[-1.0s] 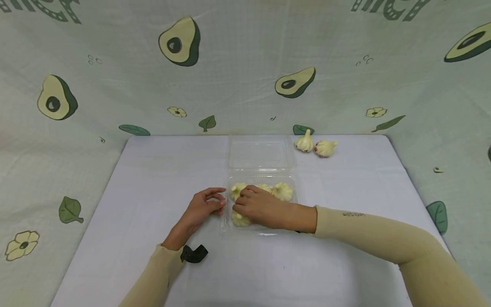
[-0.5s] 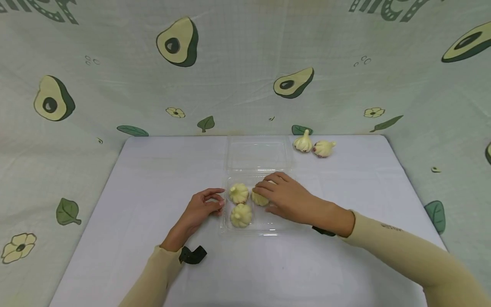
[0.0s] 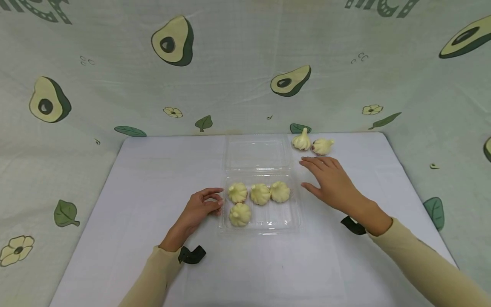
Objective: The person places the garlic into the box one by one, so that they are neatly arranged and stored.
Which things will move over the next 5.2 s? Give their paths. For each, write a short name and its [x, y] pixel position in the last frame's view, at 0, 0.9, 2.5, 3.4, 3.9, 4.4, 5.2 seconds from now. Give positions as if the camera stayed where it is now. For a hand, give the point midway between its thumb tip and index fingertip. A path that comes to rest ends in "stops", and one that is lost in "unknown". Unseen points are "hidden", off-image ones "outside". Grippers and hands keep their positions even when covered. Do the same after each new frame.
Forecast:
white garlic bulb: [322, 147] [322, 147] [320, 145] [329, 152] [305, 170] [277, 195] [262, 212]
right hand: [305, 175] [337, 155] [327, 146] [337, 156] [311, 174] [282, 199] [266, 215]

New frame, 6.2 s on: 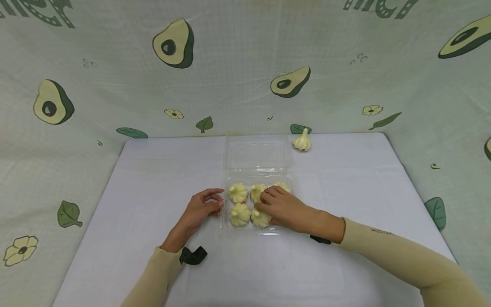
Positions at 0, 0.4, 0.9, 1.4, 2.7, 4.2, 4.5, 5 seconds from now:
right hand: [265, 221] [266, 216] [279, 200] [306, 171] [318, 144] [309, 143] [308, 144] [310, 149]

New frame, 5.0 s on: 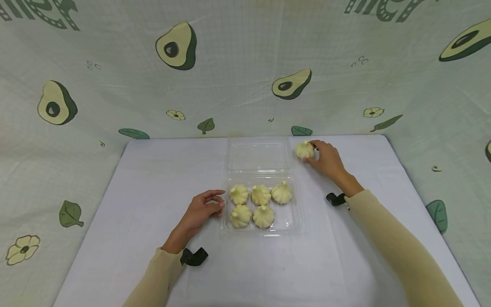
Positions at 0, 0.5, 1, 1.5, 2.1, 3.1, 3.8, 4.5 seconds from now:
white garlic bulb: [305, 150] [307, 159] [300, 171] [291, 188] [285, 206] [283, 214] stops
right hand: [311, 151] [313, 162] [306, 175] [298, 192] [291, 209] [288, 217] stops

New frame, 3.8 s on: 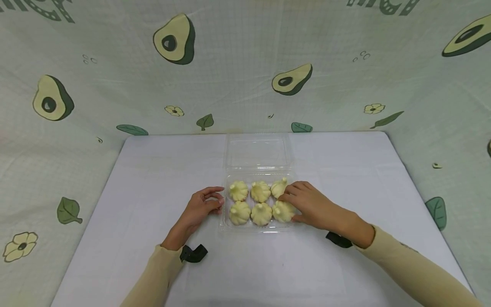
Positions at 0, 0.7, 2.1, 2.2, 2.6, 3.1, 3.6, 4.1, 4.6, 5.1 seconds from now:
right hand: [288, 213] [288, 213] [288, 214] [289, 214] [294, 208] [305, 196] [310, 189] [314, 176] [309, 169] [303, 164]

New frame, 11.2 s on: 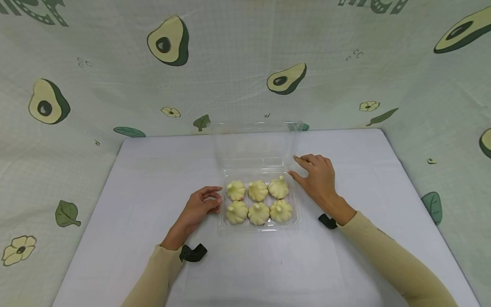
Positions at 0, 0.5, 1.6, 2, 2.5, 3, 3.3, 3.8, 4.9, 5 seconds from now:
clear plastic clamshell box: [258, 179] [258, 183] [259, 193] [258, 195] [258, 196] [258, 198] [258, 199] [259, 198] [258, 193] [259, 192]
right hand: [294, 166] [296, 168] [300, 174] [301, 174] [301, 174] [301, 176] [301, 176] [301, 177] [305, 203] [305, 208]

